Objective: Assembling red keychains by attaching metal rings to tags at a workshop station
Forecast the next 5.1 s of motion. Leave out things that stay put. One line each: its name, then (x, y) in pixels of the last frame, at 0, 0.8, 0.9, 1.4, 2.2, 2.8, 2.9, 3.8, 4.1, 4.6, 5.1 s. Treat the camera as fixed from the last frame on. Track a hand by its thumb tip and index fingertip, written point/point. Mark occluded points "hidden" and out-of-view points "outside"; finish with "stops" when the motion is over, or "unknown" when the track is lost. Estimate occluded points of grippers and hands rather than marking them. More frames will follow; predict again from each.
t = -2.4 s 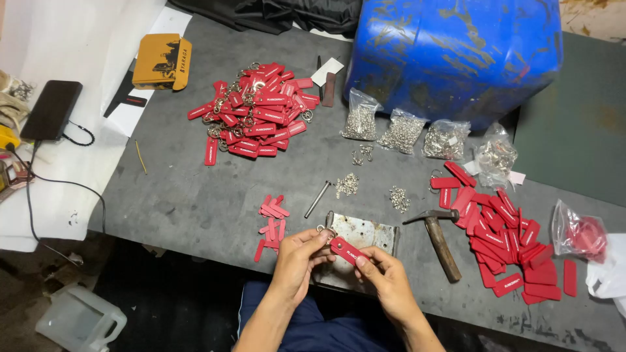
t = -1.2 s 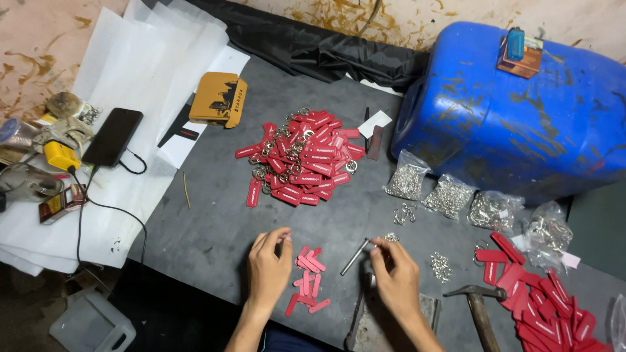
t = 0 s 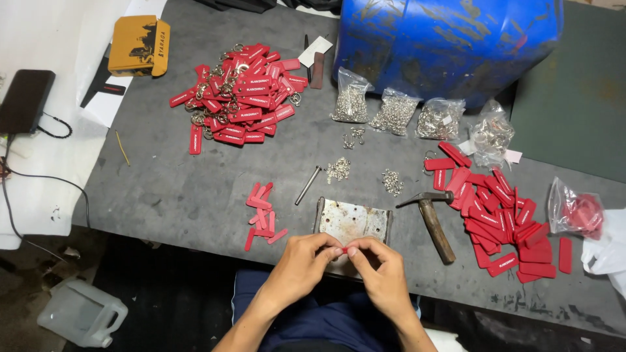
narrow red strip: (344, 250) (352, 263) (353, 264) (354, 263) (353, 255) (350, 256) (351, 256) (348, 254) (353, 259) (361, 245) (362, 242)
left hand: (338, 249)/(342, 255) (345, 259)/(349, 261) (346, 262)/(352, 262) (348, 260)/(354, 255) (349, 258)/(353, 261) (347, 261)/(352, 264) (348, 261)/(352, 263) (339, 257)/(343, 260) (339, 258)/(341, 259) (350, 243)/(348, 246) (349, 238)/(351, 237)
right hand: (351, 249)/(347, 252) (357, 263)/(354, 262) (359, 264)/(356, 263) (360, 263)/(359, 270) (363, 264)/(359, 262) (358, 266)/(355, 265) (358, 265)/(355, 267) (355, 271)/(352, 258) (367, 260)/(363, 265) (399, 252)/(395, 253) (411, 263)/(415, 285)

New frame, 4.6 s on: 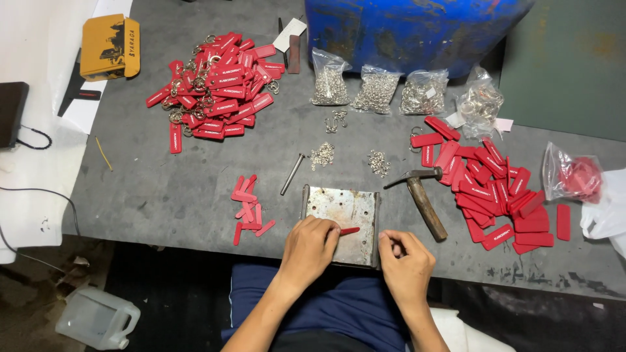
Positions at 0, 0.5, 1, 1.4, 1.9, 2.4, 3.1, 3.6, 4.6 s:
red tag with white lettering: (427, 155) (427, 155) (427, 155) (427, 155) (428, 158) (428, 160) (334, 211) (324, 215) (336, 230)
red tag with white lettering: (426, 140) (426, 140) (426, 140) (426, 140) (419, 135) (391, 139) (395, 140) (444, 154) (439, 157)
left hand: (337, 230)/(335, 232) (335, 224)/(338, 223) (337, 224)/(337, 224) (338, 224)/(339, 222) (333, 221)/(335, 219) (317, 216)/(325, 215) (326, 215)/(324, 213) (319, 222)/(315, 216) (335, 231)/(343, 230)
right hand: (386, 234)/(383, 235) (401, 245)/(406, 266) (444, 205)/(441, 206) (427, 163)/(430, 154) (420, 141)/(422, 127) (428, 166)/(435, 151) (399, 152)/(406, 138) (443, 175)/(451, 159) (353, 229)/(350, 223)

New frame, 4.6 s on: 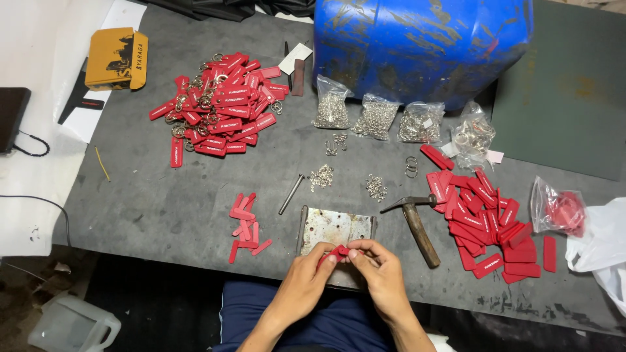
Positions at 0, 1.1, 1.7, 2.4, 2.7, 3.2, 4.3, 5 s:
narrow red strip: (343, 251) (355, 255) (351, 253) (349, 252) (349, 251) (349, 252) (331, 231) (342, 215)
red tag with white lettering: (334, 254) (333, 262) (327, 261) (325, 260) (325, 261) (324, 263) (310, 242) (322, 226)
left hand: (334, 256)/(341, 255) (332, 259)/(338, 261) (334, 260)/(338, 257) (332, 259)/(336, 258) (331, 260)/(335, 259) (330, 260)/(332, 261) (314, 238)/(317, 238) (326, 222)/(330, 223)
right hand: (351, 254)/(347, 247) (348, 258)/(346, 251) (347, 257)/(343, 246) (343, 255)/(342, 247) (343, 255)/(342, 247) (343, 256)/(342, 248) (370, 185)/(371, 185) (369, 194)/(367, 194)

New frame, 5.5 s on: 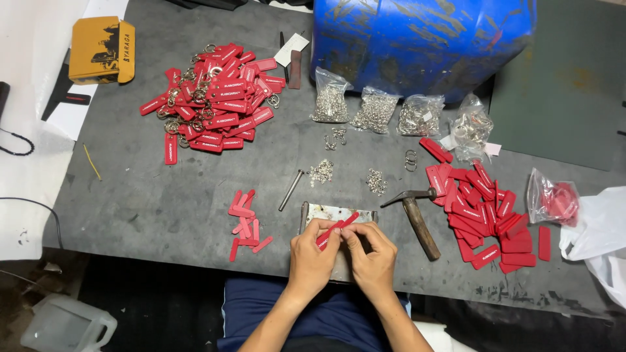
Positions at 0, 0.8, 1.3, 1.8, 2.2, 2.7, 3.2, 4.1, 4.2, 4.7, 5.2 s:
narrow red strip: (350, 219) (353, 229) (352, 232) (352, 236) (351, 239) (349, 238) (337, 230) (352, 237) (352, 237) (352, 236) (347, 218)
red tag with white lettering: (329, 235) (332, 245) (335, 244) (330, 248) (330, 250) (326, 250) (317, 241) (331, 242) (330, 242) (331, 241) (327, 228)
left hand: (336, 230)/(336, 229) (338, 244)/(341, 239) (335, 244)/(340, 236) (336, 245)/(342, 242) (335, 247)/(341, 250) (331, 246)/(336, 252) (322, 236)/(326, 243) (335, 240)/(338, 241) (335, 240)/(338, 242) (335, 240)/(337, 240) (331, 224)/(334, 232)
right hand: (345, 230)/(344, 233) (347, 238)/(362, 226) (352, 237)/(350, 235) (356, 237)/(351, 239) (356, 240)/(351, 245) (359, 237)/(352, 239) (366, 233)/(362, 230) stops

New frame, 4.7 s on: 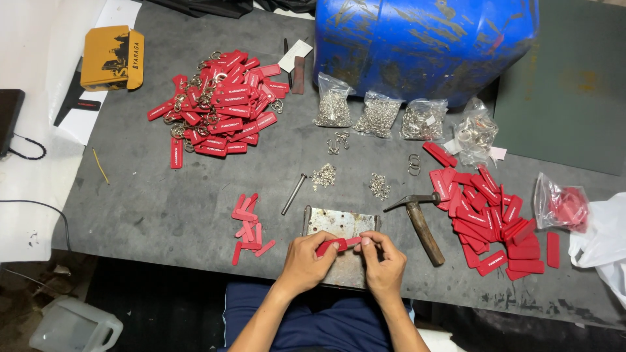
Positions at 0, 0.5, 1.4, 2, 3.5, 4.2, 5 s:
narrow red strip: (353, 242) (348, 223) (346, 221) (349, 224) (339, 231) (340, 252) (344, 262)
red tag with white lettering: (332, 246) (328, 233) (328, 231) (327, 237) (317, 243) (326, 257) (330, 264)
metal key ring: (414, 169) (414, 169) (414, 169) (348, 222) (348, 226) (345, 247) (358, 260)
left hand: (335, 245)/(338, 245) (332, 229)/(335, 237) (331, 229)/(333, 231) (333, 232)/(336, 243) (323, 237)/(327, 248) (332, 252)/(336, 260) (337, 263)/(342, 270)
right hand: (366, 239)/(361, 236) (366, 239)/(361, 234) (421, 168)/(420, 167) (348, 224)/(344, 219) (353, 231)/(350, 228) (346, 256)/(345, 253) (345, 266)/(341, 257)

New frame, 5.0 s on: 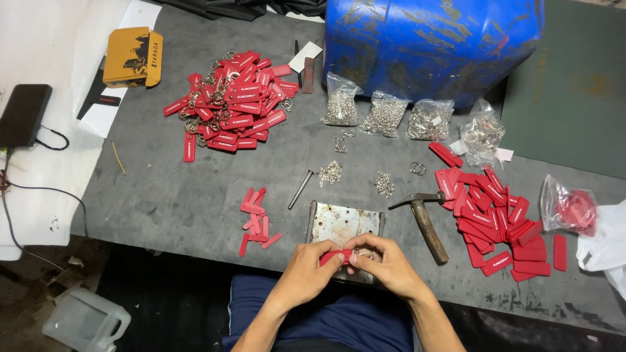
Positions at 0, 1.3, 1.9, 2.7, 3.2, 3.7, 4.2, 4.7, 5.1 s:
red tag with white lettering: (335, 257) (338, 253) (335, 247) (338, 247) (342, 246) (344, 246) (342, 247) stops
left hand: (341, 255)/(346, 263) (346, 250)/(351, 255) (343, 244)/(339, 243) stops
right hand: (349, 259)/(346, 251) (353, 249)/(350, 245) (352, 242)/(350, 241) (352, 247)/(351, 245) (345, 184)/(342, 180) (343, 178)/(345, 180) (358, 188)/(361, 190) (356, 234)/(358, 234) (351, 249)/(354, 247)

